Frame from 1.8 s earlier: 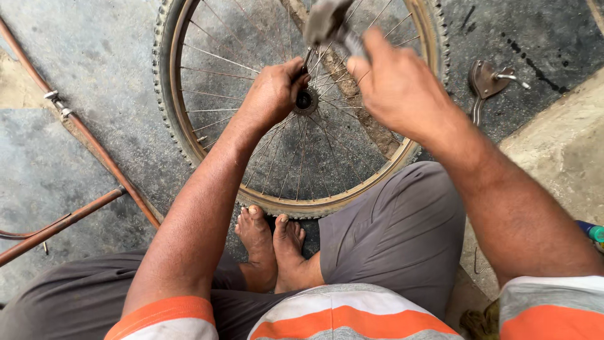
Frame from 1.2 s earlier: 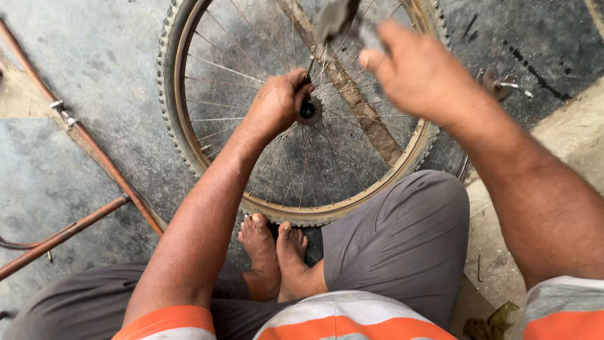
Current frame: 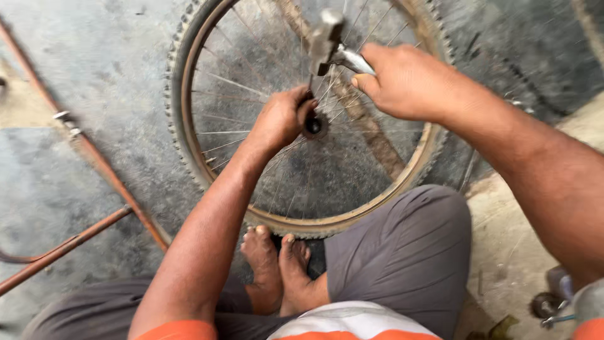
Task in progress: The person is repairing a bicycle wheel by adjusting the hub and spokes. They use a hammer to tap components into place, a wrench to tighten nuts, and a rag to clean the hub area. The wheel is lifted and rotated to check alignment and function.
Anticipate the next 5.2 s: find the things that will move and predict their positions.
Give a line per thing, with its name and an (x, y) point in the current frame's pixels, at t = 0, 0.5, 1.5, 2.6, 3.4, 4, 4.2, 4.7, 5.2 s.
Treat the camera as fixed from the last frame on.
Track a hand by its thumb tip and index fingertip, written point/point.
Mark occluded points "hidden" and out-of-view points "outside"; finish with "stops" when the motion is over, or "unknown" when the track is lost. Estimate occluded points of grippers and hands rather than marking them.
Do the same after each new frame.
steel hammer: (338, 52) (348, 53) (337, 46) hidden (552, 220) outside stops
thin metal punch: (311, 83) (310, 108) (310, 89) (310, 87) (414, 174) (539, 285) (552, 308) stops
long-handled freewheel wrench: (470, 168) (470, 168) (470, 168) (470, 168) (470, 168) (470, 168) (470, 168) (531, 145) (521, 129)
left hand: (321, 104)/(315, 104) (313, 116)/(309, 116) (314, 107)/(307, 102) (315, 109)/(310, 103) (405, 190)/(398, 192) (508, 306)/(503, 287) (466, 231)/(475, 225) (315, 137)/(323, 117) (322, 138)/(325, 121)
right hand: (359, 77)/(374, 67) (369, 71)/(386, 61) (363, 81)/(380, 80) unknown

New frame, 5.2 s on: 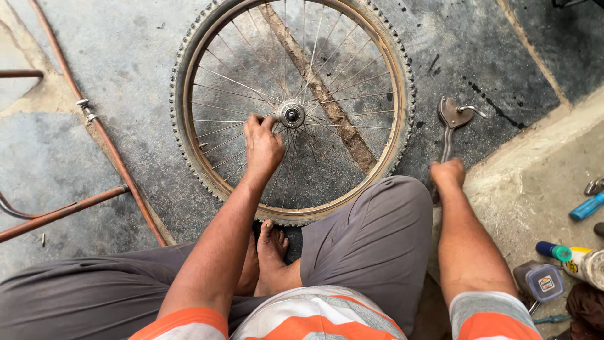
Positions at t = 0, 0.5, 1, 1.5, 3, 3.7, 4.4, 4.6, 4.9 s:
bicycle wheel with knobby tire: (292, 111) (288, 110) (289, 108) (284, 129) (277, 122) stops
long-handled freewheel wrench: (450, 130) (456, 125) (327, 157) (263, 166) (286, 142) (285, 136) (284, 139) (283, 137) (279, 142)
left hand: (274, 138)/(278, 123) (324, 232)/(327, 202) (263, 200)/(258, 193) (278, 175)/(285, 180) (281, 155)/(285, 166) stops
right hand: (434, 163)/(448, 165) (451, 169)/(459, 170) (352, 197)/(362, 185) (290, 220)/(296, 213) (290, 199)/(300, 190) (299, 164)/(287, 147) (311, 133)/(300, 110) (303, 157)/(290, 138) (310, 141)/(311, 129)

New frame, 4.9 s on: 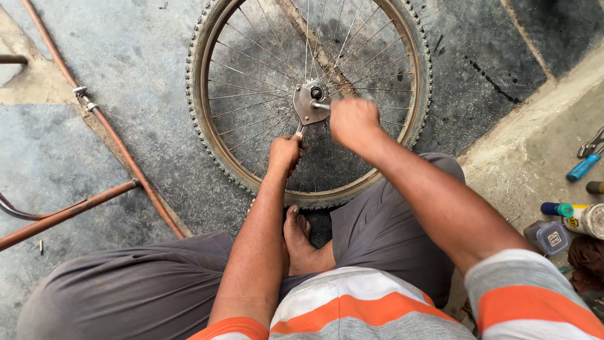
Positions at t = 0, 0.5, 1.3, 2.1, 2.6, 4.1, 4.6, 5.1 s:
bicycle wheel with knobby tire: (311, 93) (311, 93) (311, 93) (318, 92) (283, 65) (416, 43) (379, 72) (426, 32)
long-handled freewheel wrench: (305, 117) (301, 129) (306, 127) (309, 129) (301, 101) (388, 107) (403, 117) (391, 99)
left hand: (299, 132)/(304, 146) (300, 132)/(304, 146) (216, 140)/(198, 142) (219, 131)/(210, 142) (162, 108)/(154, 116) (527, 109)/(458, 44) (512, 57)/(446, 25) outside
right hand: (335, 116)/(334, 104) (302, 126)/(304, 92) (319, 108)/(308, 82) (320, 108)/(338, 111) (328, 85)/(333, 102) (386, 127)/(419, 99) (384, 173)/(440, 128) (373, 139)/(404, 115)

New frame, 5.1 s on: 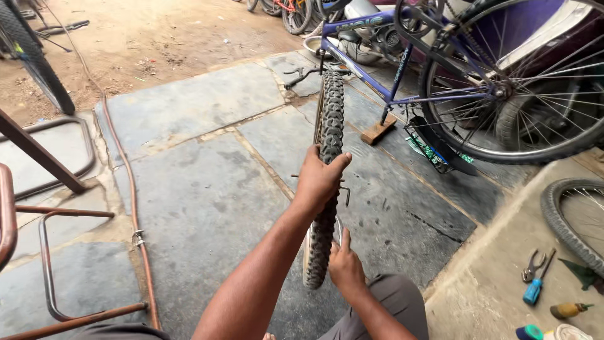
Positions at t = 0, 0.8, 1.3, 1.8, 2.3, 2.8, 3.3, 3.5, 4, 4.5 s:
bicycle wheel with knobby tire: (325, 178) (318, 181) (304, 174) (284, 168) (275, 168) (253, 227) (292, 171) (299, 183) (296, 176) (315, 178)
long-handled freewheel wrench: (339, 222) (335, 214) (324, 215) (311, 213) (308, 220) (317, 217) (309, 207) (327, 176) (311, 212) (315, 219)
left hand: (350, 157)/(332, 155) (335, 143)/(324, 147) (327, 198)/(286, 165) (285, 226)/(275, 214) (267, 248)/(258, 233) outside (265, 164)/(261, 166) (259, 208)/(260, 196) (260, 178)/(238, 163) (280, 173)/(265, 156)
right hand: (336, 249)/(351, 231) (335, 249)/(346, 245) (329, 255)/(340, 251) (322, 254)/(331, 245) (324, 237)/(328, 237) (324, 186)/(332, 193) (299, 298)/(281, 303) (340, 203)/(341, 199) (314, 271)/(302, 263) (292, 265)/(289, 264)

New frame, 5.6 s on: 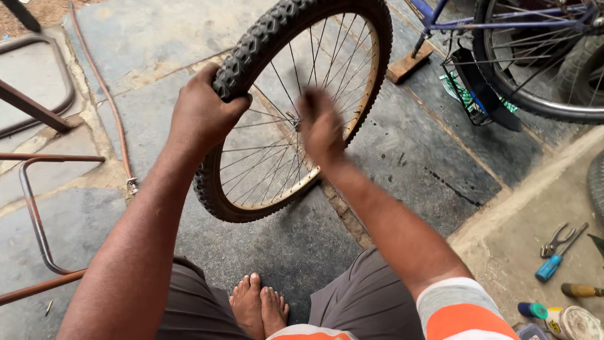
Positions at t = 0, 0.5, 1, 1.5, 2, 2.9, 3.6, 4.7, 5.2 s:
bicycle wheel with knobby tire: (293, 111) (308, 127) (299, 124) (305, 120) (299, 124) (303, 123) (258, 119) (261, 170) (261, 170)
long-handled freewheel wrench: (311, 109) (354, 125) (354, 114) (359, 119) (358, 127) (312, 158) (356, 236) (381, 229) (407, 261)
toothed freewheel sprocket: hidden hidden hidden hidden hidden hidden hidden (400, 212) (433, 254)
left hand: (244, 100)/(228, 78) (270, 116)/(259, 99) (252, 112)/(239, 97) (252, 113)/(238, 101) (248, 111)/(234, 98) (251, 100)/(239, 80) (200, 83)/(175, 77) (379, 234)/(375, 220) (412, 276)/(411, 256)
right hand: (304, 108)/(304, 102) (385, 77)/(371, 83) (398, 76)/(381, 81) (393, 97)/(376, 107) (377, 128)/(365, 134) (286, 182)/(284, 180) (316, 258)/(322, 249) (344, 288)/(335, 270) outside

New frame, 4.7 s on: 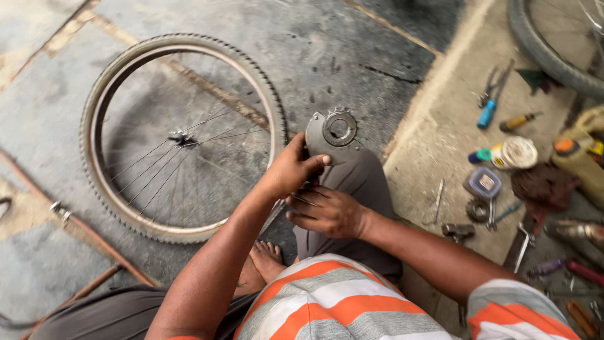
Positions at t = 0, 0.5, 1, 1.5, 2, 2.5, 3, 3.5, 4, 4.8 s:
long-handled freewheel wrench: (326, 153) (362, 170) (367, 178) (357, 189) (347, 183) (356, 182) (382, 191) (390, 190) (380, 190) (379, 179)
toothed freewheel sprocket: (339, 127) (384, 153) (383, 173) (371, 183) (365, 175) (374, 171) (400, 184) (408, 185) (397, 183) (397, 163)
yellow rag with blue stripe: hidden (545, 334) (545, 334) (545, 334) (545, 334) (545, 334) (545, 334) (543, 326) (417, 192) (476, 138)
left hand: (325, 159)/(318, 144) (370, 183)/(365, 163) (366, 194)/(367, 177) (358, 205)/(357, 190) (354, 199)/(349, 180) (361, 196)/(354, 181) (382, 207)/(375, 189) (392, 206)/(388, 184) (385, 206)/(380, 181) (380, 186)/(371, 161)
right hand: (311, 225)/(295, 213) (509, 290)/(521, 280) (487, 303)/(497, 282) (494, 284)/(497, 283) (547, 219)/(585, 215) (487, 282)/(489, 267) (470, 285)/(478, 287) (554, 326)/(575, 334) (426, 204)/(439, 188) (478, 117)/(497, 113)

